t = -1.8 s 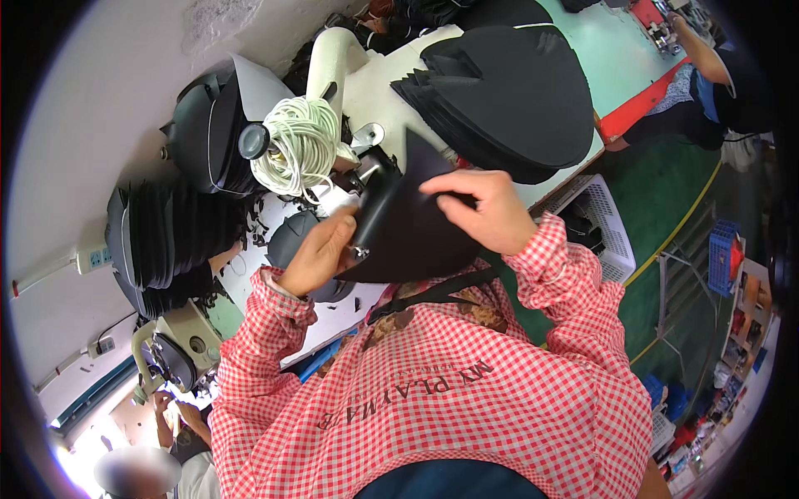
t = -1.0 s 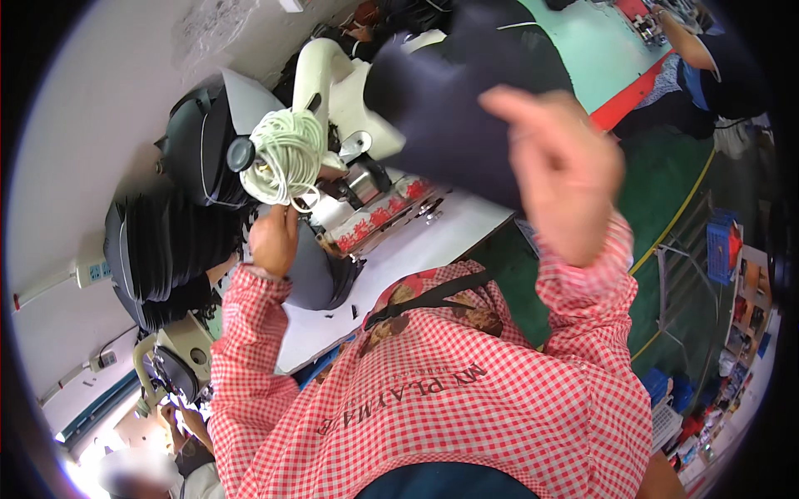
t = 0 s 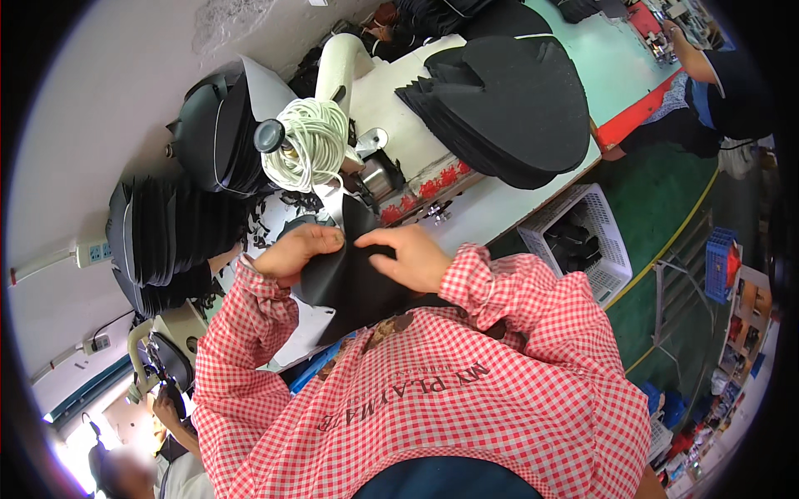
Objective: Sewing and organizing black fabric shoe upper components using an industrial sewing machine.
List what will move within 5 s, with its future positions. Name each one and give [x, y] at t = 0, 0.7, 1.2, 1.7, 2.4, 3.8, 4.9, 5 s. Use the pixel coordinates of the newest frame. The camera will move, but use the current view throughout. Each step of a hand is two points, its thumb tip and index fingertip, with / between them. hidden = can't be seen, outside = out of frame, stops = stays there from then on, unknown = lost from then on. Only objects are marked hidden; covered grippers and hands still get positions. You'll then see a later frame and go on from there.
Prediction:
black shoe upper piece: [352, 274] [399, 238] [391, 199] [618, 47] [521, 104] [521, 104] hidden hidden
black shoe upper piece: [297, 230] [297, 230] [297, 230] [297, 230] [371, 291] [417, 196] [525, 102] [525, 102]
left hand: [339, 240]/[342, 251] [371, 213]/[370, 220] [343, 197]/[347, 209] [302, 252]/[303, 228] [359, 302]/[356, 293] [339, 199]/[358, 205] [304, 262]/[312, 225] [303, 256]/[312, 223]
right hand: [375, 261]/[361, 244] [405, 220]/[396, 208] [417, 199]/[408, 167] [635, 127]/[617, 84] [412, 279]/[396, 274] [455, 192]/[444, 175] [481, 190]/[471, 169] [464, 199]/[456, 180]

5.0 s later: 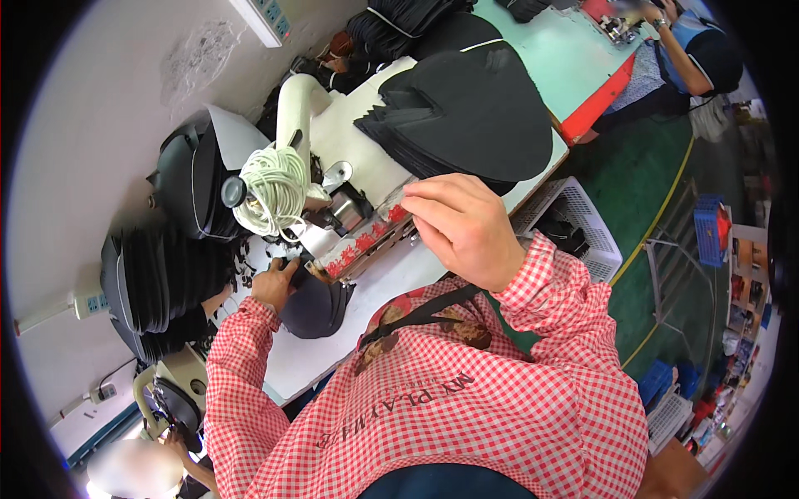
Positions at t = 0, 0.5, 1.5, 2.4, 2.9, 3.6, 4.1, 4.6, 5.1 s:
black shoe upper piece: [310, 302] [311, 298] [305, 286] [359, 207] [470, 121] stops
black shoe upper piece: hidden hidden hidden [317, 311] [317, 311] [342, 314] [296, 300] [374, 257] [363, 226]
left hand: [291, 292]/[295, 259] [285, 292]/[282, 282] [305, 229]/[314, 228] [328, 228]/[334, 240] [301, 300]/[303, 279] [338, 317]/[333, 314] [297, 249]/[305, 256] [339, 251]/[346, 251] [325, 238]/[329, 243]
right hand: [425, 220]/[414, 203] [410, 274]/[399, 262] [335, 287]/[317, 263] [386, 210]/[373, 189] [486, 179]/[468, 158] [387, 301]/[369, 298] [327, 297]/[308, 273] [394, 240]/[378, 233] [380, 219]/[370, 188]

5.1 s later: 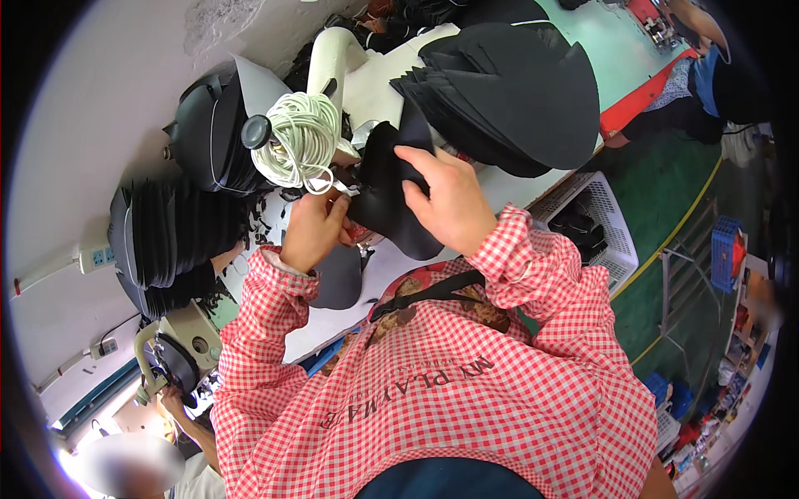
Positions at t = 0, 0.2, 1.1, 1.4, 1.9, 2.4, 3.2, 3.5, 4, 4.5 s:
black shoe upper piece: [390, 190] [409, 167] [526, 95] stops
black shoe upper piece: [335, 279] [335, 279] [347, 282] [366, 283] [357, 270] [311, 255] [314, 255] [335, 248] [425, 191] [397, 166]
left hand: [347, 198]/[351, 205] [353, 192]/[355, 202] [320, 269]/[315, 258] [357, 287]/[356, 283] [339, 251]/[340, 259] [317, 205]/[320, 216] [312, 210]/[313, 222] [332, 200]/[337, 202] [360, 224]/[373, 217] [352, 190]/[354, 201]
right hand: [410, 183]/[402, 149] [439, 159]/[424, 130] [423, 240]/[413, 231] [417, 268]/[400, 261] [386, 258]/[371, 246] [339, 260]/[327, 232] [332, 258]/[323, 240] [358, 235]/[350, 217] [464, 184]/[450, 173] [418, 166]/[404, 142]

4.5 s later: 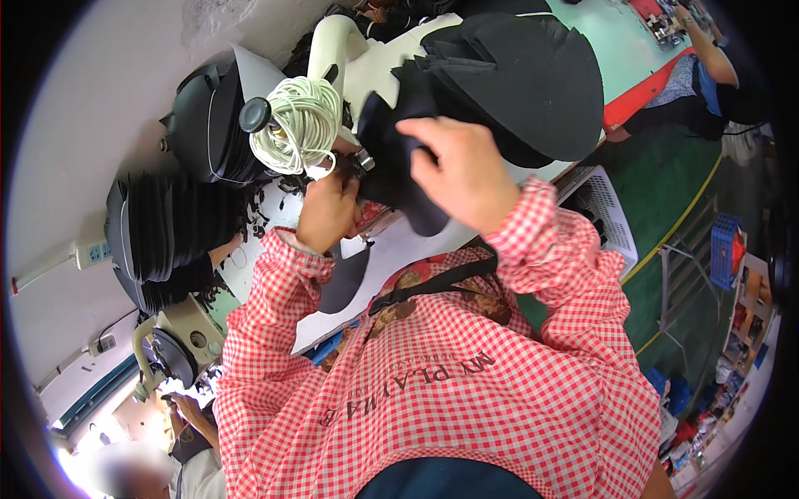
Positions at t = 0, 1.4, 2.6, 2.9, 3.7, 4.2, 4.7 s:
black shoe upper piece: [399, 156] [530, 88] [530, 88] [530, 88] [530, 88] hidden hidden
black shoe upper piece: [342, 279] [334, 254] [439, 175] [432, 176] [415, 153] [531, 74] hidden
stack of black shoe upper pieces: [517, 91] [517, 91] [517, 91] [517, 91] [517, 91] [517, 91] [511, 73]
left hand: [353, 182]/[355, 193] [328, 217]/[325, 233] [364, 203]/[377, 212] [358, 201]/[379, 206] [354, 179]/[349, 187] [418, 209]/[415, 191] [479, 76]/[441, 62]
right hand: [421, 156]/[406, 132] [360, 260]/[342, 240] [472, 178]/[459, 160] [474, 176]/[462, 156] [440, 166]/[430, 136] [553, 161]/[542, 131] [559, 60]/[526, 61]

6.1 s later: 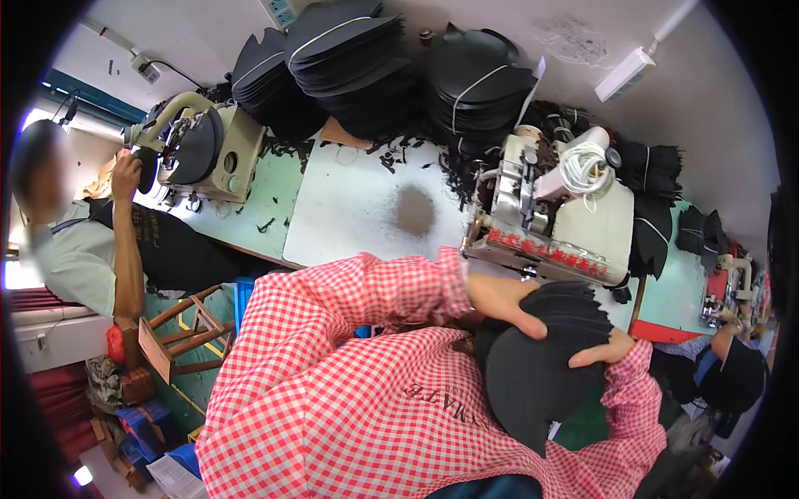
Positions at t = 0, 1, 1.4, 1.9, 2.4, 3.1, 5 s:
stack of black shoe upper pieces: [543, 359] [529, 348] [513, 333] [530, 353] [493, 377] [547, 375] [560, 401]
white elastic band: [346, 156] [356, 158] [407, 194] [601, 361] [633, 380] [567, 358] [703, 434]
left hand: [538, 322]/[544, 302] [352, 169]/[348, 163] [523, 280]/[533, 272] [481, 285]/[491, 310] [602, 378]/[585, 363] [529, 343]/[539, 314] [530, 354]/[546, 314]
right hand: [578, 370]/[563, 322] [557, 372]/[554, 332] [545, 353]/[532, 306] [536, 352]/[534, 322] [514, 350]/[526, 322] [557, 386]/[551, 362] [535, 407]/[529, 377]

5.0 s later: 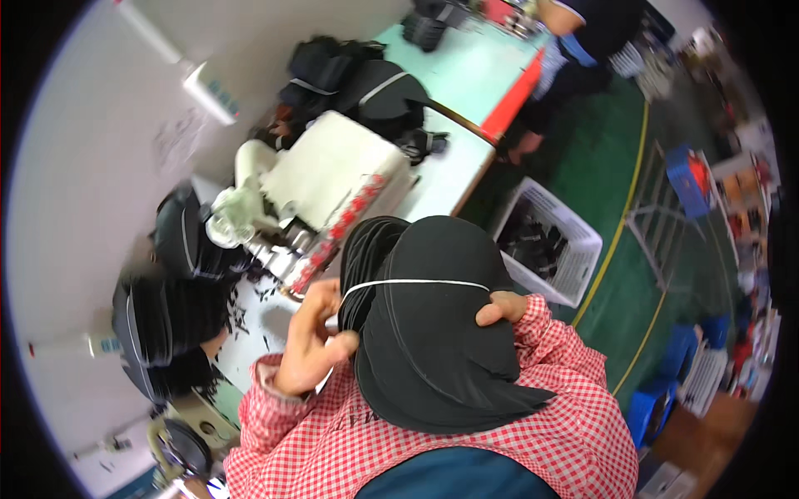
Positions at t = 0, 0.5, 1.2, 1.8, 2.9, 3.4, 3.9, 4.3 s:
stack of black shoe upper pieces: [434, 324] [468, 278] [417, 212] [409, 173] [425, 254] [459, 263] [442, 269] [447, 245]
white elastic band: [415, 282] [483, 244] [409, 192] [401, 153] [435, 269] [450, 238] [451, 282] [450, 277]
left hand: [360, 339]/[347, 298] [420, 250]/[416, 261] [355, 189]/[354, 204] [346, 160]/[344, 156] [305, 180]/[340, 125] [381, 283]/[363, 238] [415, 340]/[390, 351] [435, 338]/[362, 251]
right hand: [475, 318]/[452, 302] [498, 262]/[464, 263] [449, 195]/[430, 205] [429, 175]/[419, 189] [461, 209]/[421, 184] [513, 252]/[467, 242] [507, 272]/[465, 258] [512, 255]/[472, 218]

